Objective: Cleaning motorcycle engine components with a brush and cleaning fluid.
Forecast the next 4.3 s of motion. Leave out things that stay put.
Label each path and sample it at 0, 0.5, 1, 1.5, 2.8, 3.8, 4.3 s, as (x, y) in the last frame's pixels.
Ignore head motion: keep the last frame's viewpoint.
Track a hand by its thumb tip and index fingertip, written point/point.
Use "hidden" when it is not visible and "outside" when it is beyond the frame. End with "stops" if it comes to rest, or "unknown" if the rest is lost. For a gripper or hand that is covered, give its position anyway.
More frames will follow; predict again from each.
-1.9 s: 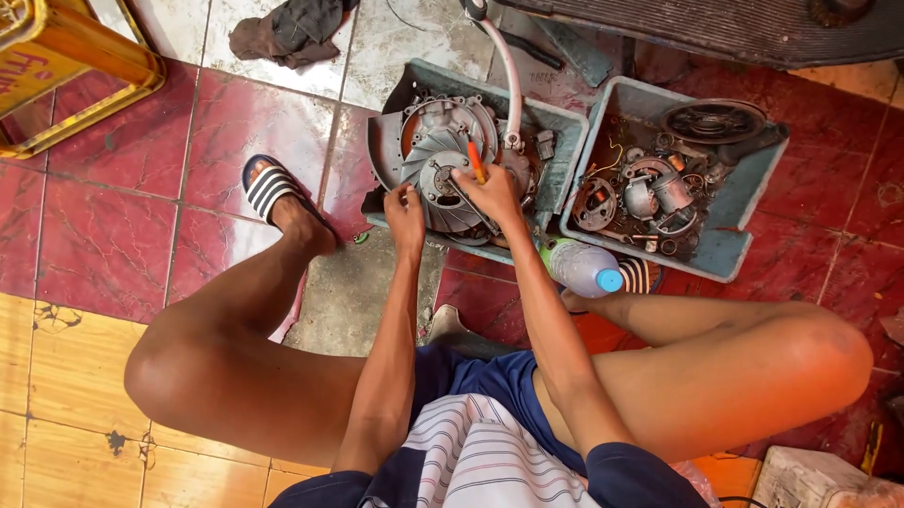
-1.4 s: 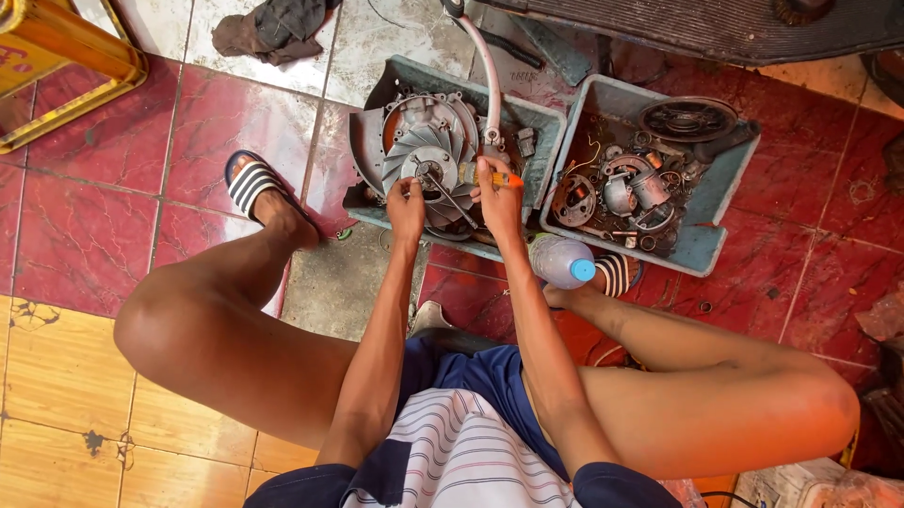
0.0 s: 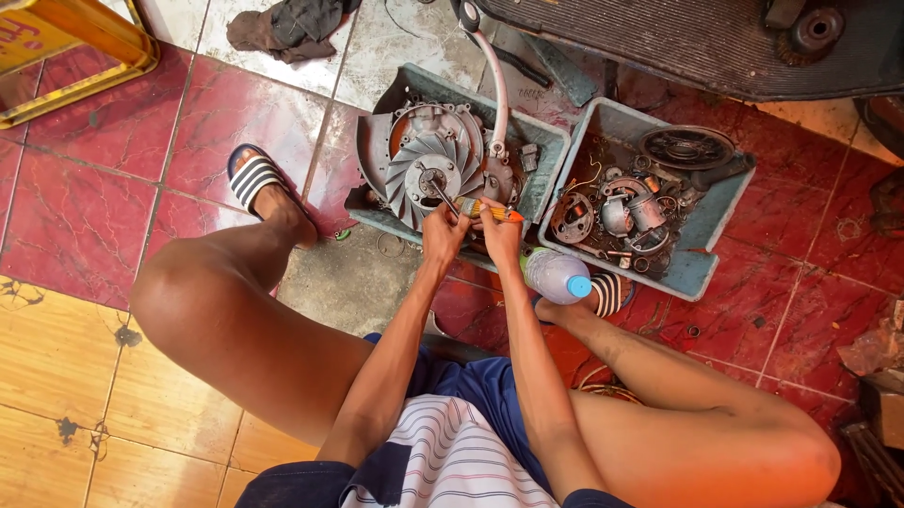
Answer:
orange-handled brush: (489, 212) (497, 215) (436, 186) (424, 195) (437, 201) (496, 167) (482, 221)
left hand: (463, 217)/(458, 213) (474, 215)/(454, 177) (440, 210)/(414, 161) (437, 184)/(416, 155) (404, 190)/(388, 173) (461, 154)/(457, 146) (462, 155)/(460, 177)
right hand: (482, 209)/(480, 197) (503, 203)/(498, 196) (443, 192)/(448, 172) (427, 182)/(439, 175) (429, 188)/(441, 186) (531, 168)/(498, 148) (523, 226)/(484, 208)

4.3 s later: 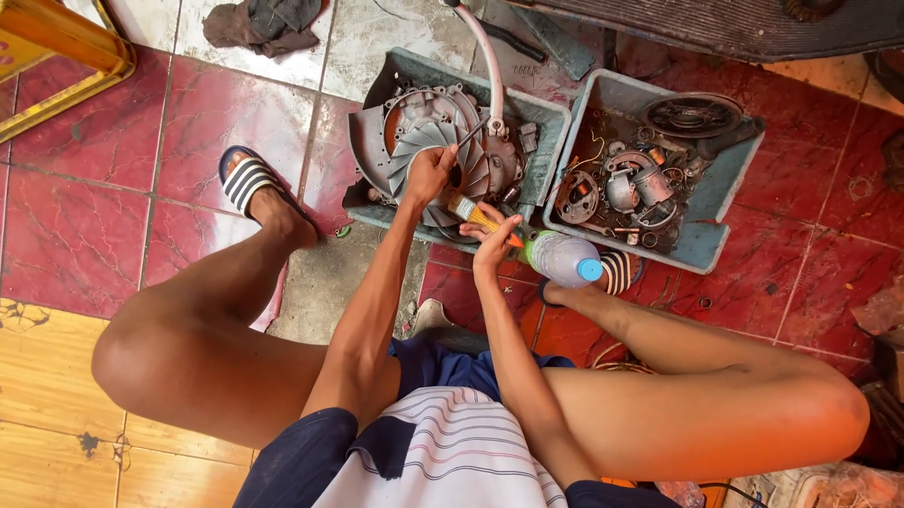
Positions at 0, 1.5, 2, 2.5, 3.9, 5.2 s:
orange-handled brush: (480, 216) (476, 209) (474, 181) (487, 192) (501, 210) (476, 225)
left hand: (454, 149)/(453, 171) (450, 158)/(443, 175) (443, 156)/(437, 161) (440, 156)/(436, 166) (443, 157)/(440, 181) (564, 298)/(572, 219)
right hand: (522, 218)/(481, 202) (467, 189)/(468, 178) (455, 171)/(455, 164) (471, 184)/(469, 179) (492, 194)/(491, 187) (629, 249)/(624, 238)

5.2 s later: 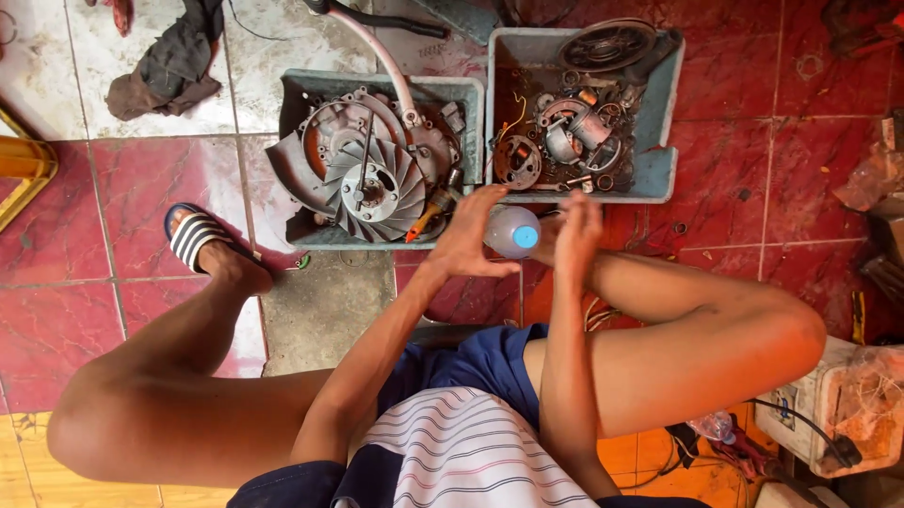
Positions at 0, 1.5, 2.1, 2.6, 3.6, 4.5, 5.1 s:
plastic bottle of green fluid with blue cap: (511, 231) (536, 199) (514, 203) (551, 188) (500, 202) (501, 212) (515, 225)
left hand: (520, 273)/(505, 192) (430, 190)/(440, 191) (402, 207)/(422, 209) (444, 194)/(456, 183) (396, 201)/(395, 182) (460, 195)/(424, 174) (534, 240)/(521, 201)
right hand: (572, 205)/(567, 195) (564, 192)/(558, 178) (488, 202)/(517, 182) (515, 180)/(554, 167) (462, 215)/(499, 167) (553, 210)/(529, 205) (458, 227)/(471, 211)

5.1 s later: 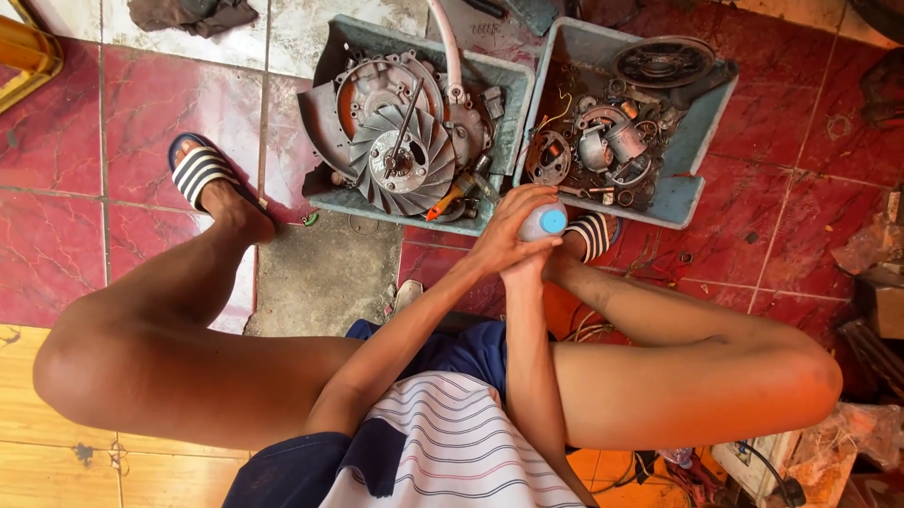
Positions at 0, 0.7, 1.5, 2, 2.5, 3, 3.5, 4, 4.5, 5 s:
orange-handled brush: (445, 202) (459, 201) (439, 198) (447, 183) (439, 204) (433, 228) (444, 223) (445, 211) (460, 204) (452, 207)
left hand: (561, 241)/(557, 199) (408, 171)/(411, 169) (422, 127)/(417, 118) (419, 124)/(413, 126) (418, 127)/(413, 128) (420, 126)/(416, 124) (419, 123)/(415, 124) (418, 125)/(414, 129) stops
right hand: (482, 213)/(495, 200) (456, 199)/(453, 189) (424, 190)/(424, 179) (441, 169)/(431, 182) (427, 196)/(427, 205) (424, 221)/(421, 214) (436, 219)/(427, 214) (437, 215)/(428, 209) (450, 207)/(447, 206) (439, 208)/(434, 207)

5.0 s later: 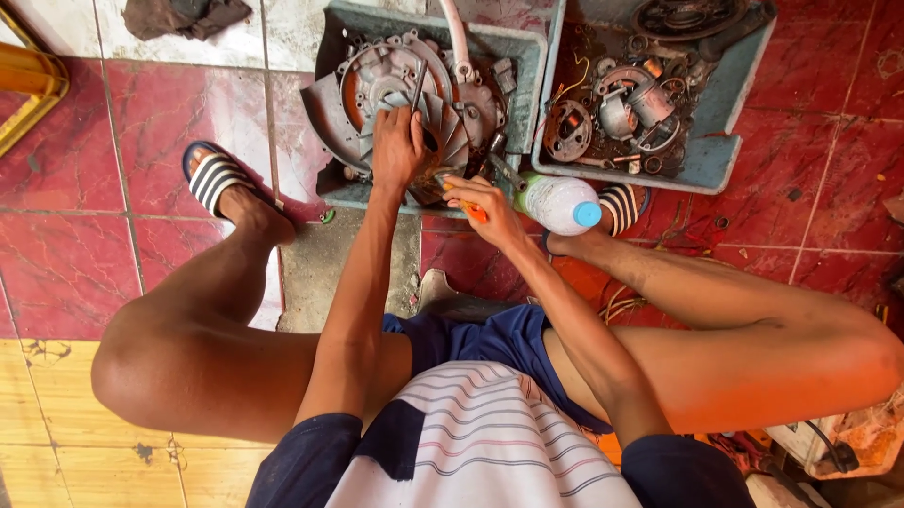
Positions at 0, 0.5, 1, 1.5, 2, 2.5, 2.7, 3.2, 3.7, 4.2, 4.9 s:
orange-handled brush: (462, 200) (456, 204) (471, 190) (478, 178) (467, 178) (484, 155) (486, 150) (480, 147) (471, 144) (454, 166) (436, 203)
left hand: (417, 114)/(415, 122) (419, 114)/(414, 124) (419, 116)/(416, 126) (418, 114)/(415, 126) (417, 116)/(413, 128) (419, 118)/(414, 130) (418, 117)/(413, 128) (419, 115)/(412, 127) (419, 115)/(412, 120) (405, 111)/(404, 102) (402, 109)/(405, 107)
right hand: (450, 201)/(445, 200) (450, 203)/(440, 204) (469, 193)/(457, 192) (468, 179)/(464, 178) (448, 173)/(441, 170) (472, 145)/(458, 138) (475, 141)/(463, 132) (472, 140)/(461, 138) (463, 130)/(449, 129) (443, 167)/(432, 166) (421, 202)/(414, 196)

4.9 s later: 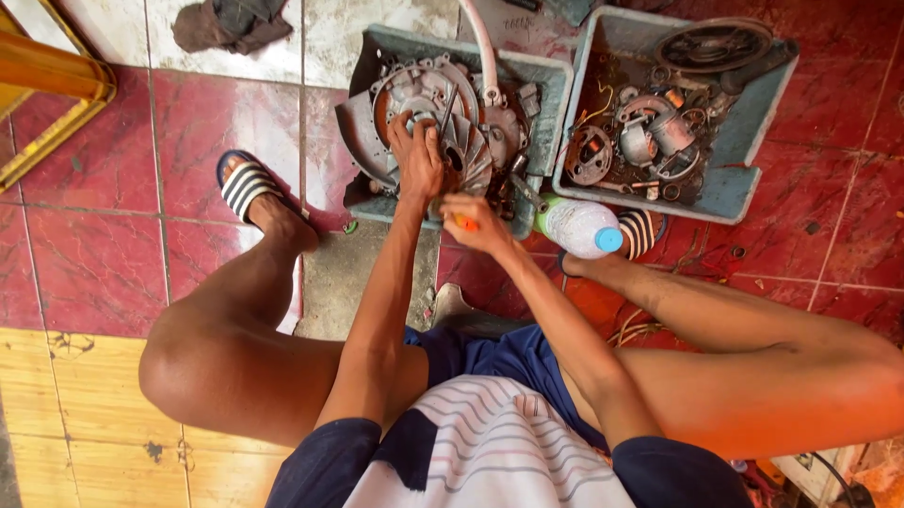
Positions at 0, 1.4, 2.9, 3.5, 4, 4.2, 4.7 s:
orange-handled brush: (456, 217) (450, 244) (452, 233) (437, 234) (459, 219) (480, 208) (479, 193)
right hand: (441, 216)/(435, 209) (447, 238)/(439, 231) (442, 235)/(436, 226) (455, 229)/(445, 235) (445, 216)/(441, 201) (466, 202)/(464, 187) (461, 188)/(455, 180)

